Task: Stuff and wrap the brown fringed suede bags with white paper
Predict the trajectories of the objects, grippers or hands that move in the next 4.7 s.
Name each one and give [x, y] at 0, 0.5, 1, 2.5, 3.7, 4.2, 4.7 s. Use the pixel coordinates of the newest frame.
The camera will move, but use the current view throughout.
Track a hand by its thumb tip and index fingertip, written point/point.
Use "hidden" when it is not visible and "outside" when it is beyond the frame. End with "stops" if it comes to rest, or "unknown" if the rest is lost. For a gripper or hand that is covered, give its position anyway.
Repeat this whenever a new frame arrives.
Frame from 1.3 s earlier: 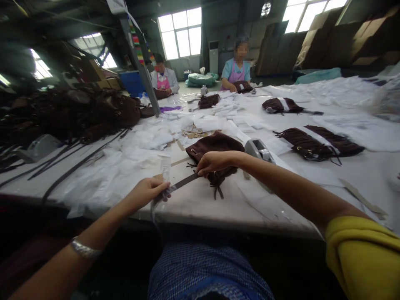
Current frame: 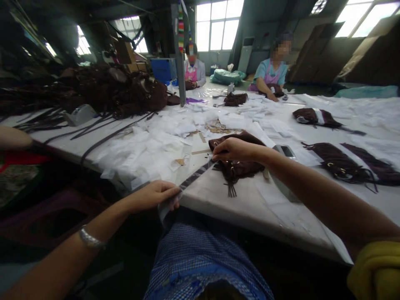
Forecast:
brown fringed suede bag: [239, 158] [240, 152] [240, 154] [243, 156] [238, 150] [230, 134] [230, 134]
bag strap in translucent white sleeve: [184, 185] [194, 174] [198, 170] [194, 185] [211, 179] [222, 167] [206, 196]
left hand: [181, 189]/[180, 202] [202, 167]/[196, 180] [190, 172]/[185, 180] [173, 198]/[165, 207] [191, 208]/[182, 216] [210, 189]/[207, 195] [188, 196]/[189, 197]
right hand: [213, 159]/[216, 161] [203, 165]/[206, 169] [225, 159]/[220, 159] [224, 159]/[214, 153] [231, 178]/[234, 163] [208, 192]/[200, 180] [218, 195]/[211, 180]

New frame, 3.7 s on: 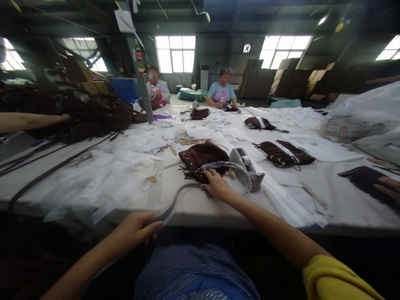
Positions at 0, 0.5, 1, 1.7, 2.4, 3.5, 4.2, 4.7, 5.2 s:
brown fringed suede bag: [205, 158] [197, 145] stops
bag strap in translucent white sleeve: [181, 190] [191, 176] [180, 207] [181, 197] [194, 191] [179, 198] [174, 208] [180, 214] [186, 212]
left hand: [163, 223]/[156, 235] [182, 200]/[181, 206] [161, 213]/[163, 214] [173, 200]/[173, 191] [188, 195]/[189, 196] [126, 214]/[135, 210] [165, 192]/[170, 193] [169, 187]/[165, 187] [175, 195]/[172, 192]
right hand: [202, 184]/[203, 170] [181, 203]/[171, 194] [191, 203]/[183, 191] [189, 200]/[188, 202] [196, 195]/[190, 185] [220, 183]/[214, 183] [177, 209]/[174, 206] [177, 207]/[170, 203] [181, 192]/[172, 186]

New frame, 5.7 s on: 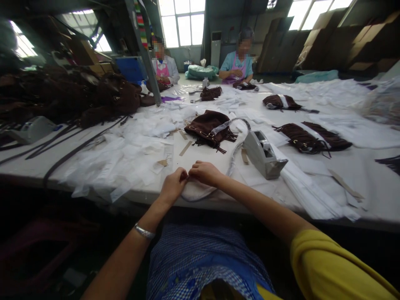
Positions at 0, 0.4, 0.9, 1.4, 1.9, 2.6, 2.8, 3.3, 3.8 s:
bag strap in translucent white sleeve: [196, 196] [193, 188] [194, 189] [190, 184] [200, 185] [199, 186] [199, 185] [198, 179] [197, 179]
left hand: [186, 180]/[187, 176] [183, 180]/[184, 179] [185, 178]/[186, 179] [188, 176]/[186, 178] [194, 176]/[197, 174] [194, 178]/[193, 171] [193, 180]/[191, 180] [198, 174]/[199, 171] [196, 173]/[197, 169]
right hand: [191, 176]/[190, 177] [194, 179]/[191, 179] [193, 183]/[192, 184] [190, 181]/[189, 180] [202, 178]/[195, 178] [201, 182]/[196, 178] [198, 184]/[196, 177] [204, 182]/[200, 184] [201, 181]/[202, 181]

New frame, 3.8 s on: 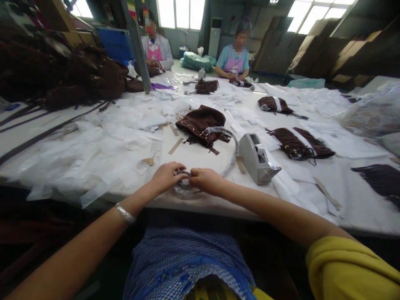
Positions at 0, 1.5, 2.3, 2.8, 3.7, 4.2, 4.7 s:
bag strap in translucent white sleeve: [186, 182] [176, 181] [174, 183] [168, 183] [174, 176] [176, 176] [177, 181]
left hand: [186, 176]/[188, 171] [174, 179]/[175, 170] [171, 176]/[176, 172] [166, 171]/[172, 169] [173, 175]/[169, 171] [173, 168]/[178, 167] [178, 170]/[180, 165]
right hand: [191, 185]/[191, 184] [179, 188]/[179, 186] [181, 192]/[176, 189] [186, 198]/[182, 193] [176, 189]/[178, 186] [196, 177]/[197, 178] [192, 181]/[183, 175]

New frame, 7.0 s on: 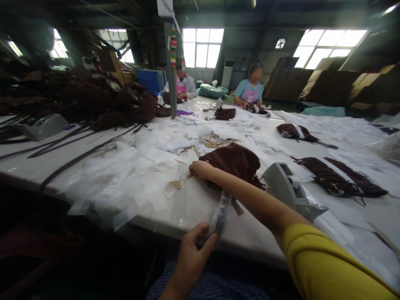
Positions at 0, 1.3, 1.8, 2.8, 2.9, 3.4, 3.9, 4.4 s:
bag strap in translucent white sleeve: [217, 222] [222, 217] [222, 215] [220, 214] [220, 214] [220, 216] [221, 215] [228, 209]
small paper strip: [190, 175] [217, 213] [213, 213] [216, 223] [215, 223] [216, 227] [217, 225] [222, 218]
left hand: [217, 235]/[218, 226] [222, 230]/[217, 217] [223, 231]/[219, 217] [220, 230]/[215, 223] [219, 230]/[215, 224] [218, 228]/[214, 220] [215, 229]/[214, 222] [222, 239]/[223, 215]
right hand: [196, 173]/[192, 173] [231, 226]/[219, 219] [223, 223]/[217, 216] [223, 227]/[219, 218] [221, 227]/[218, 218] [221, 230]/[219, 222] [219, 228]/[223, 227] [226, 225]/[225, 218]

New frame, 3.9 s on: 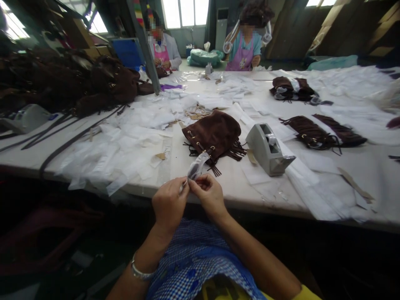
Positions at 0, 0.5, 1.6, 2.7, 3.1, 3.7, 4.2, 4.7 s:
piece of clear tape: hidden hidden hidden hidden [271, 143] [275, 142] [289, 153] [299, 169]
left hand: [188, 184]/[189, 179] [194, 190]/[194, 172] [196, 184]/[191, 178] stops
right hand: [189, 181]/[196, 182] [195, 179]/[198, 175] [296, 143]/[293, 144] [270, 148]/[274, 152] [271, 147]/[273, 148] [278, 146]/[277, 146] [299, 155]/[293, 158] [306, 169]/[300, 167]

